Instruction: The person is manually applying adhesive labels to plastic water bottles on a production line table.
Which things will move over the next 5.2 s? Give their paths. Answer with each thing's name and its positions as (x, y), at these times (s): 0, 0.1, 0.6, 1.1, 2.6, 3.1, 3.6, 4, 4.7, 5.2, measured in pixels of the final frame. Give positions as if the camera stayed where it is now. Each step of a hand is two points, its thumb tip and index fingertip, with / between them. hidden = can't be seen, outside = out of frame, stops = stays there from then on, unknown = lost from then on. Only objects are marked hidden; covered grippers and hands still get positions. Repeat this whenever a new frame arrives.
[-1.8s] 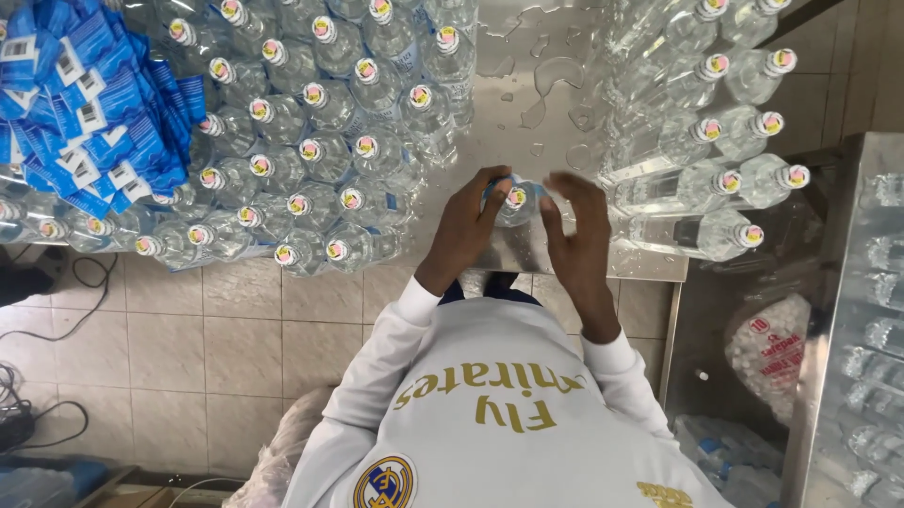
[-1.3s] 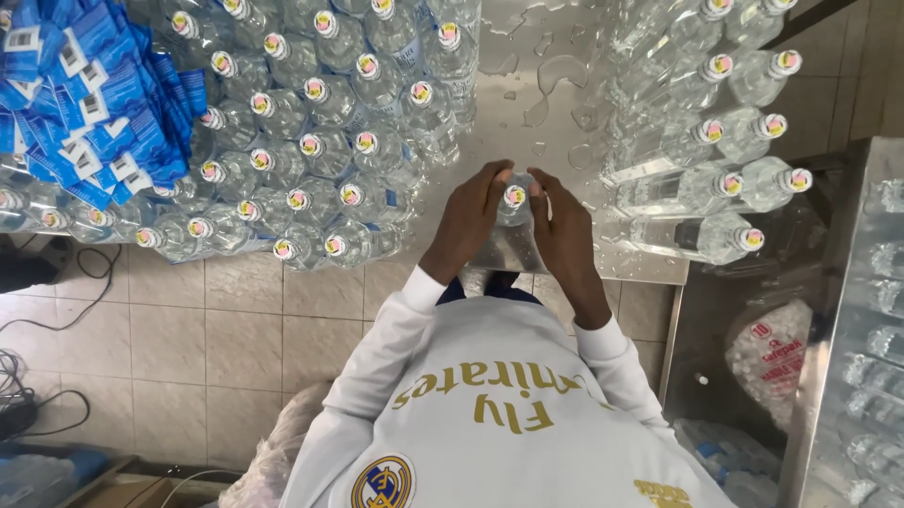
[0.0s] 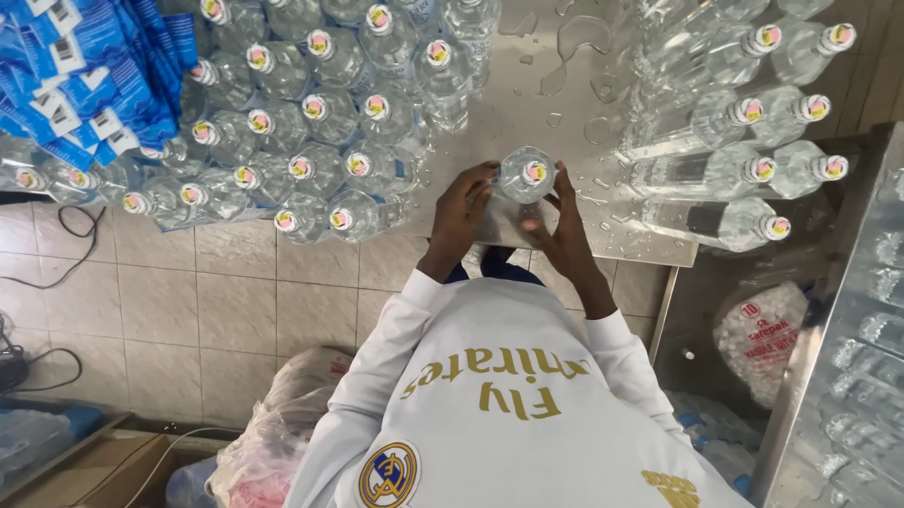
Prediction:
clear plastic water bottle: (523, 181) (524, 179) (481, 164) (429, 139) stops
clear plastic water bottle: (723, 224) (723, 224) (723, 224) (723, 224) (514, 183) (523, 176) stops
blue and white sleeve label: (504, 183) (504, 182) (462, 165) hidden hidden hidden hidden hidden hidden hidden
blue and white sleeve label: hidden hidden hidden hidden (57, 21) (60, 22) (468, 150) (537, 200) (514, 203) (528, 228)
left hand: (488, 186)/(494, 169) (491, 185)/(495, 171) (447, 192)/(443, 190) (183, 184)/(181, 178) (128, 47)/outside (63, 53)/(62, 42) (439, 145)/(431, 146) (523, 210)/(512, 188) (502, 154)/(503, 201) (525, 175)/(513, 234)
right hand: (522, 223)/(562, 165) (505, 223)/(554, 164) (476, 194)/(505, 154) (615, 217)/(650, 204) (481, 212)/(531, 181) (522, 226)/(591, 171) (516, 227)/(538, 139) (544, 197)/(551, 185) (459, 239)/(496, 244) (570, 209)/(565, 203)

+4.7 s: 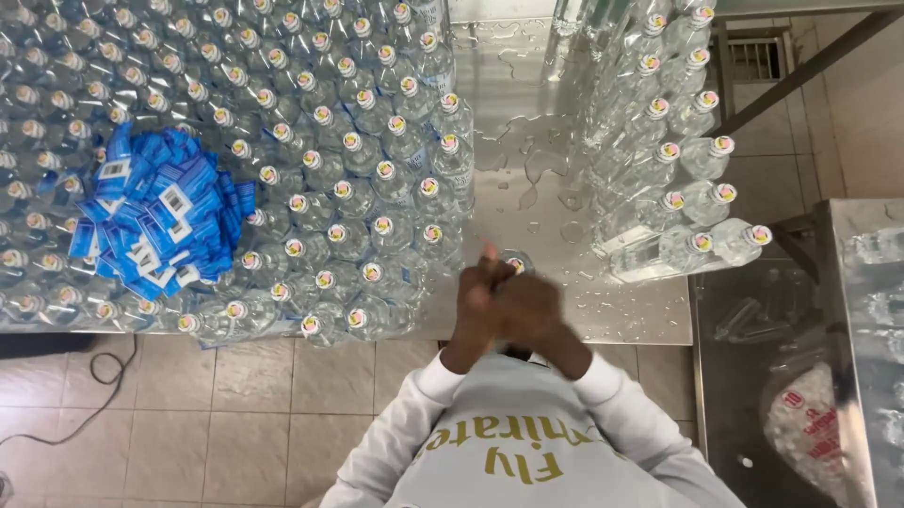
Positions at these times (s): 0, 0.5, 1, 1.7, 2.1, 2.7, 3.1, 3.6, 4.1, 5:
blue and white sleeve label: (506, 286) (518, 302) (526, 304) (528, 319) (518, 263) (516, 270) (513, 266) (513, 265) (513, 279) (498, 282)
left hand: (492, 251)/(498, 287) (510, 261)/(507, 309) (499, 280)/(513, 274) (521, 286)/(527, 282) (530, 255)/(503, 261) (506, 261)/(512, 255) (499, 274)/(504, 250) (495, 268)/(500, 247) (493, 276)/(496, 246) (484, 278)/(488, 268)
right hand: (462, 317)/(495, 322) (548, 281)/(545, 279) (532, 310)/(543, 296) (554, 316)/(562, 310) (524, 291)/(533, 281) (522, 289)/(525, 282) (530, 272)/(541, 248) (532, 270)/(531, 250) (534, 285)/(538, 257) (506, 300)/(539, 264)

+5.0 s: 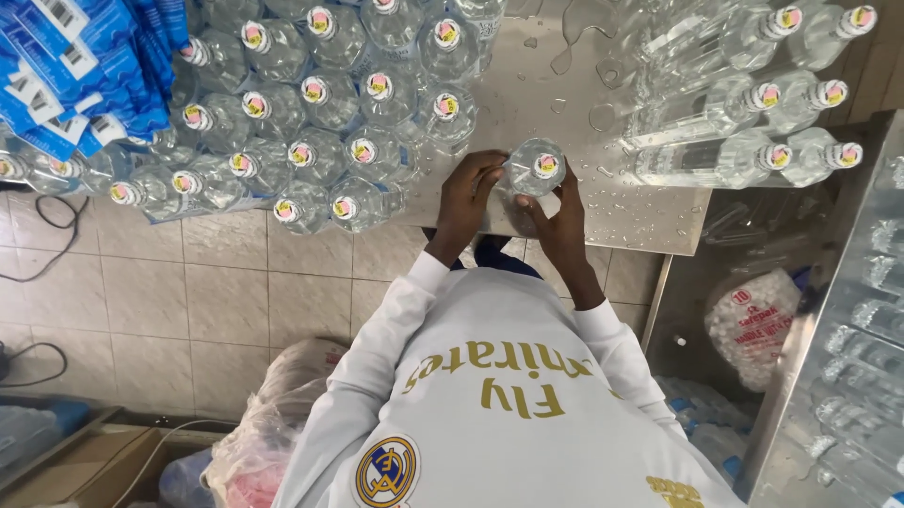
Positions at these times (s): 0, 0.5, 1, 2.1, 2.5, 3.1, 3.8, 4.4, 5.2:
clear plastic water bottle: (533, 169) (530, 172) (464, 185) (422, 180) stops
clear plastic water bottle: (722, 159) (722, 159) (722, 159) (722, 159) (727, 162) (552, 175) (540, 162) stops
blue and white sleeve label: hidden hidden hidden hidden hidden hidden (70, 7) (525, 152) (511, 221)
left hand: (497, 170)/(503, 156) (496, 172)/(500, 166) (416, 192)/(420, 183) (433, 230)/(402, 190) (468, 280)/(467, 251) (54, 81)/(12, 46) (87, 38)/(89, 62) (522, 207)/(512, 169) (531, 149)/(531, 207)
right hand: (518, 196)/(563, 156) (508, 199)/(538, 161) (453, 207)/(476, 172) (535, 174)/(555, 152) (687, 167)/(802, 146) (532, 190)/(592, 136) (593, 204)/(670, 167) (542, 172)/(555, 168) (468, 269)/(491, 273)

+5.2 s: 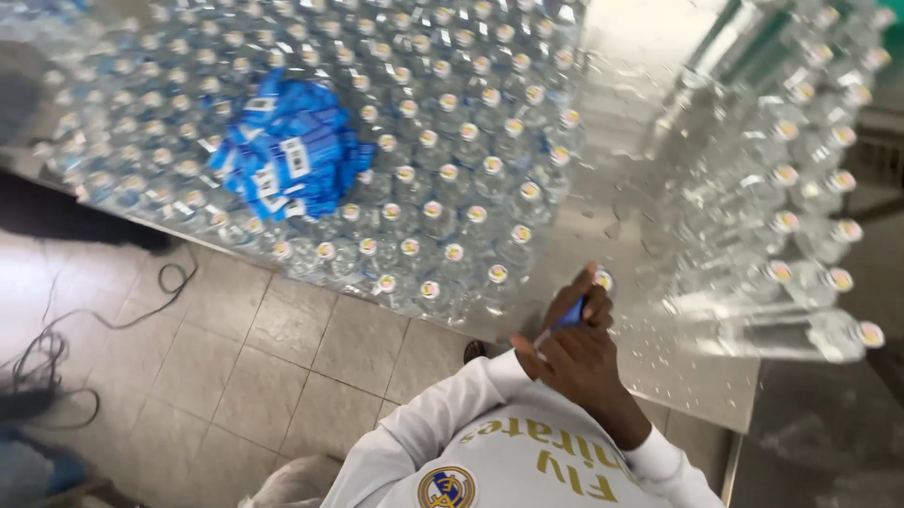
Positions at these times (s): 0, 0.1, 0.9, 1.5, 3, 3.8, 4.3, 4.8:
blue and white sleeve label: (568, 316) (583, 317) (585, 300) (589, 327) (626, 307) (641, 314) (632, 284) (600, 278)
left hand: (589, 266)/(585, 310) (594, 260)/(577, 302) (573, 246)/(584, 298) (585, 308)/(576, 287) (580, 269)/(608, 260) (626, 307)/(628, 291) (608, 262)/(608, 248) (593, 280)/(598, 261)
right hand: (527, 347)/(547, 356) (558, 350)/(573, 354) (578, 309)/(600, 290) (594, 319)/(609, 312) (626, 325)/(638, 332) (657, 325)/(659, 325) (663, 314)/(649, 314) (614, 302)/(603, 295)

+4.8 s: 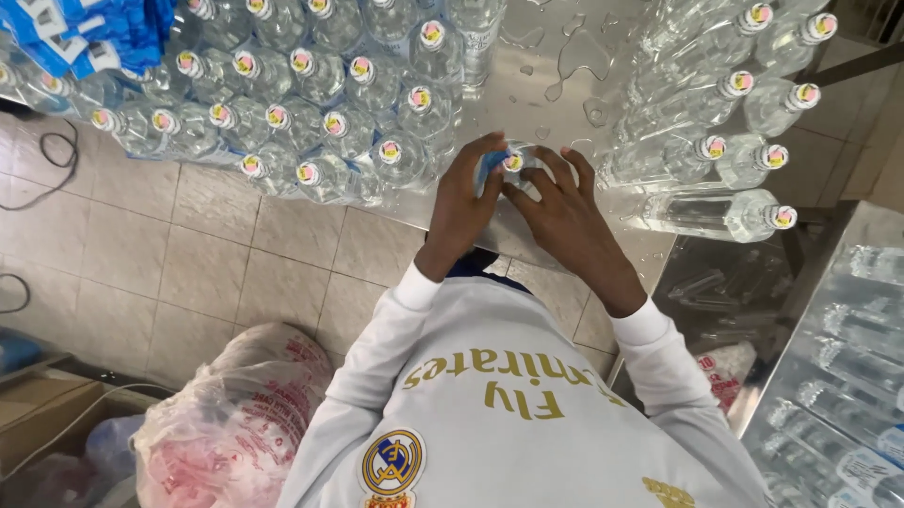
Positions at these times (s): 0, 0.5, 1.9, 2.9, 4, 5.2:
clear plastic water bottle: (510, 172) (509, 167) (509, 164) (509, 164) (495, 174) (364, 204)
blue and white sleeve label: (506, 165) (506, 158) (505, 153) (505, 166) (476, 172) hidden
left hand: (497, 167)/(504, 143) (489, 145)/(496, 128) (481, 152)/(489, 130) (473, 161)/(486, 133) (461, 188)/(459, 175) (348, 255)/(358, 242)
right hand: (519, 194)/(507, 186) (524, 162)/(529, 144) (530, 166)/(534, 136) (538, 169)/(534, 135) (482, 204)/(512, 165) outside

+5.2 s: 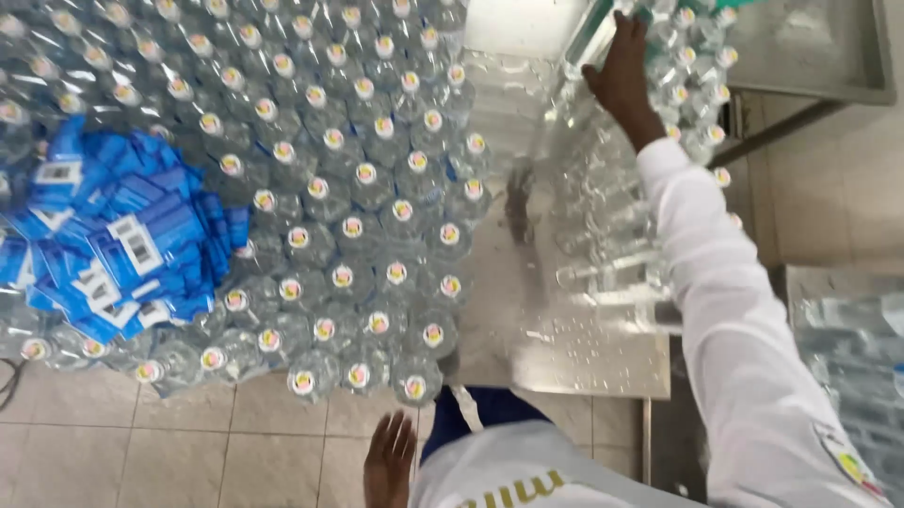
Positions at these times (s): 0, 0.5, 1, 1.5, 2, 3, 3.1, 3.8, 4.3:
clear plastic water bottle: (595, 45) (572, 121) (552, 191) (533, 256) (535, 260) (530, 293) (530, 293) (544, 294) (560, 295)
blue and white sleeve label: hidden hidden hidden hidden outside (49, 227) (17, 228) (511, 301) (516, 344)
left hand: (380, 435)/(385, 417) outside (19, 237)/(13, 210) (11, 166)/outside outside (57, 233)/(38, 276) (30, 235)/(21, 267) (479, 308)/(477, 298) (508, 300)/(502, 349)
right hand: (582, 69)/(616, 14) (478, 40)/outside unknown

